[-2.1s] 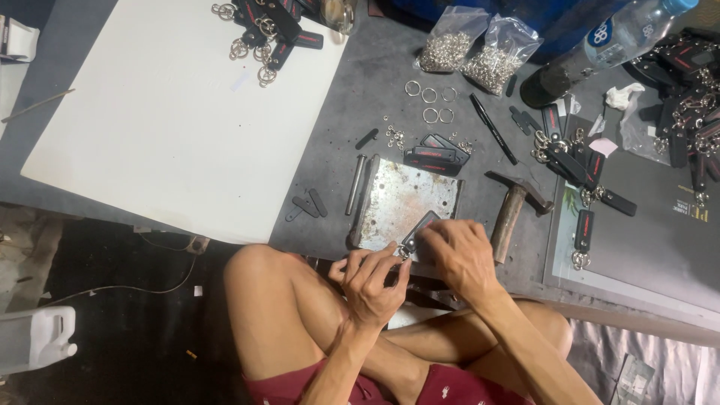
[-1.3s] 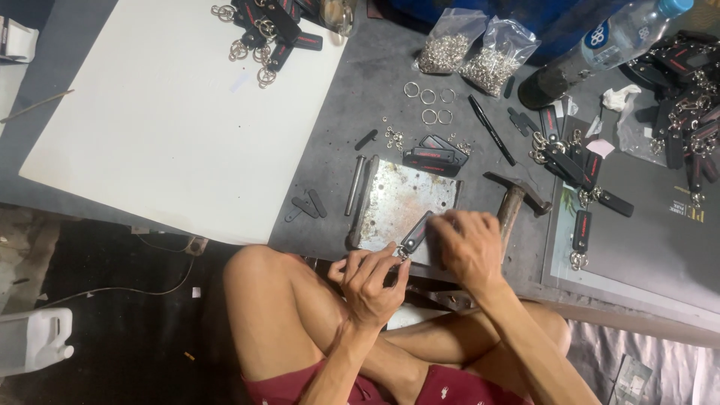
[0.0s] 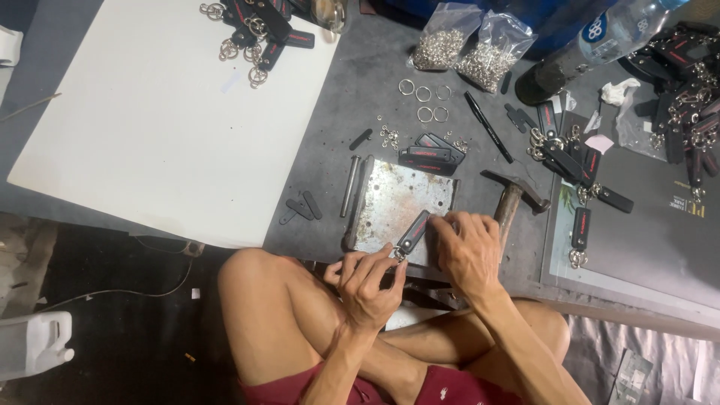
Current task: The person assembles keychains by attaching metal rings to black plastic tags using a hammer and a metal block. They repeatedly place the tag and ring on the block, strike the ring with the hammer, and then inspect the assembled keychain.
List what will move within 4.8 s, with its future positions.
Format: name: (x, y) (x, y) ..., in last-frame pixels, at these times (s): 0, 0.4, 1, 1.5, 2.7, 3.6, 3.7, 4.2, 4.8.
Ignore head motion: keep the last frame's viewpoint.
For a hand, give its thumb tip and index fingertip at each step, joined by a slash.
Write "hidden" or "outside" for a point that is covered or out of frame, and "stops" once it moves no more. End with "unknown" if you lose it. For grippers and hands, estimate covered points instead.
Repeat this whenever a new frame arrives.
right hand: (444, 225)/(434, 223) (439, 230)/(426, 228) (430, 245)/(419, 243) (441, 225)/(427, 223) (432, 222)/(421, 221) (429, 232)/(416, 230) (439, 218)/(428, 216) (421, 237)/(410, 235) (414, 232)/(403, 236)

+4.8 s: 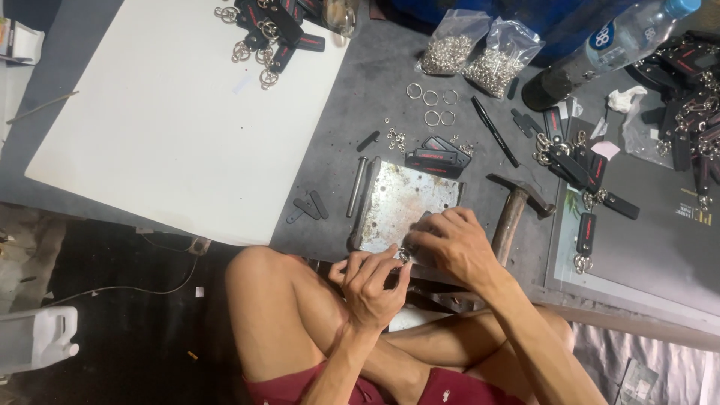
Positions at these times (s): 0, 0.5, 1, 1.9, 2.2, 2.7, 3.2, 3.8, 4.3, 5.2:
black tag keychain with metal rings: (412, 239) (412, 240) (420, 232) (419, 235) (419, 242) (456, 254) (464, 319) (466, 327) (467, 327) (412, 217)
small crumpled wiping cloth: hidden hidden hidden (446, 209) (482, 256) (476, 298) (506, 349) (507, 356) (507, 359) (472, 256)
left hand: (411, 259)/(402, 267) (411, 258)/(401, 266) (411, 258)/(402, 266) (406, 262)/(401, 259) (405, 274)/(398, 241) (438, 297)/(445, 267) (425, 328)/(449, 312) (425, 325)/(453, 316) (424, 323)/(452, 313) (401, 248)/(395, 226)
right hand: (419, 233)/(409, 237) (423, 230)/(417, 228) (432, 255)/(416, 257) (453, 208)/(447, 200) (484, 263)/(481, 251) (479, 304)/(478, 288) (512, 363)/(514, 351) (511, 370)/(510, 358) (512, 373)/(513, 362) (473, 261)/(476, 249)

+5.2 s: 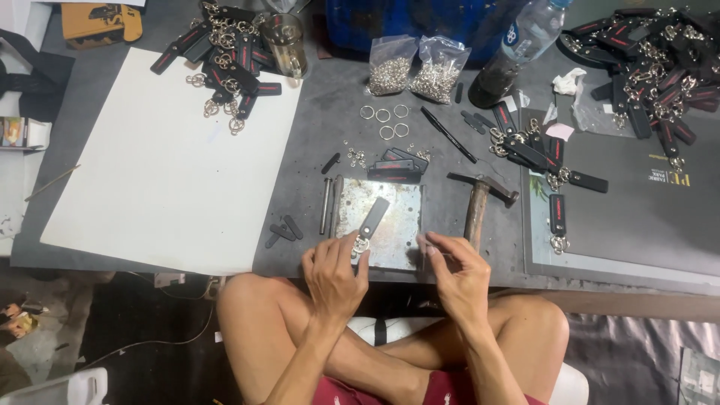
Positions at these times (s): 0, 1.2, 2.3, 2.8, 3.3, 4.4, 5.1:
left hand: (367, 249)/(358, 230) (363, 247)/(366, 246) stops
right hand: (427, 248)/(426, 236) (380, 216)/(370, 220) (376, 217)/(368, 227) (377, 228)/(368, 239) (380, 223)/(377, 230) (401, 202)/(388, 205) (414, 204)/(398, 200)

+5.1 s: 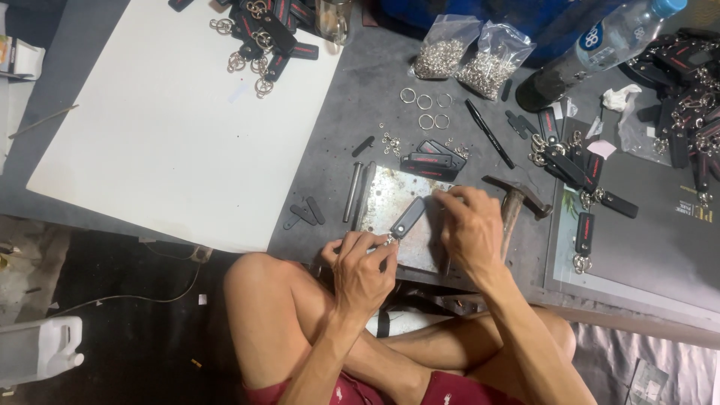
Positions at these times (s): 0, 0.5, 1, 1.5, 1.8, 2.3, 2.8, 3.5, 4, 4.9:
right hand: (452, 206)/(436, 200) (433, 214)/(416, 207) (432, 208)/(415, 203) (435, 211)/(417, 205) (435, 212)/(419, 209) (432, 212)/(416, 210) (430, 209)/(416, 207) (434, 213)/(418, 210) (508, 246)/(512, 235) (434, 225)/(426, 210)

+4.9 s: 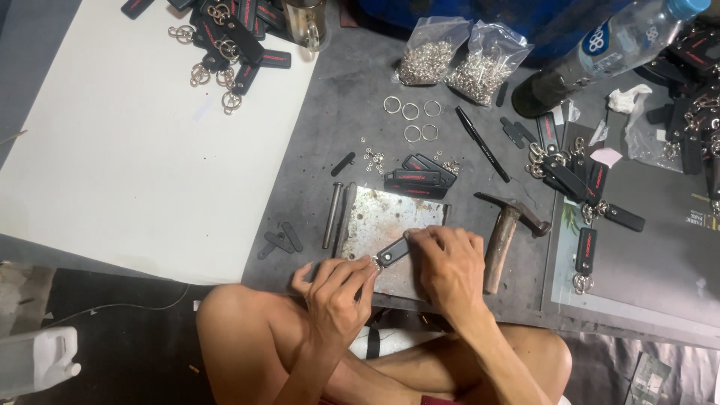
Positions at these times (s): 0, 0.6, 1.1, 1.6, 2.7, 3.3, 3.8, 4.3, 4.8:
black tag keychain with metal rings: (393, 252) (389, 252) (401, 236) (395, 244) (402, 267) (401, 265) (399, 252) (396, 245) (397, 244)
small crumpled wiping cloth: hidden hidden hidden hidden (483, 286) (453, 326) (405, 270) (385, 266) (387, 265)
left hand: (373, 271)/(374, 267) (371, 267)/(374, 264) (374, 267)/(374, 266) (376, 264)/(373, 266) (391, 291)/(375, 267) (379, 288)/(355, 250) stops
right hand: (421, 247)/(412, 230) (415, 247)/(400, 238) (384, 265)/(375, 250) (382, 269)/(375, 263) (492, 298)/(485, 288) (462, 338)/(457, 321) (424, 277)/(404, 274) (403, 268)/(383, 266) (397, 268)/(382, 264)

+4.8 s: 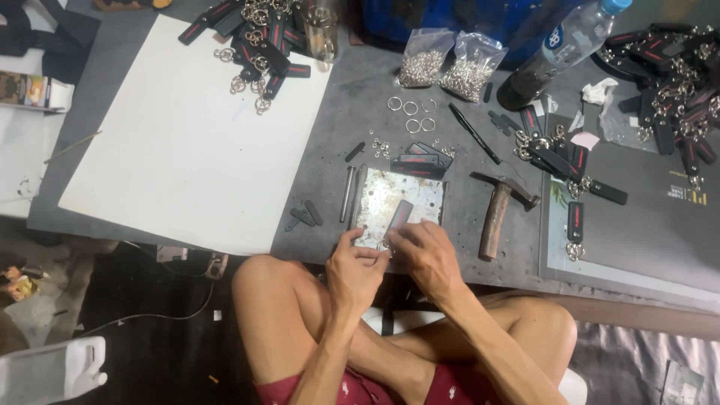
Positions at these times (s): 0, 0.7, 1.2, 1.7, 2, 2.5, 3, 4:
black tag keychain with metal rings: (398, 222) (398, 230) (419, 298) (421, 311) (420, 308) (421, 314) (406, 300) (407, 281)
small crumpled wiping cloth: (390, 236) (408, 219) (481, 316) (477, 326) (471, 324) (439, 317) (484, 306) (468, 301)
left hand: (387, 257)/(363, 233) (389, 261)/(367, 241) (376, 306)/(389, 295) (380, 316)/(391, 300) (387, 321)/(391, 299) (404, 337)/(401, 293) (391, 330)/(383, 284) (393, 320)/(385, 270)
right hand: (398, 238)/(386, 236) (419, 217)/(411, 218) (488, 326)/(485, 315) (487, 339)/(482, 324) (482, 334)/(476, 322) (445, 319)/(443, 310) (494, 321)/(496, 312) (479, 314)/(479, 304)

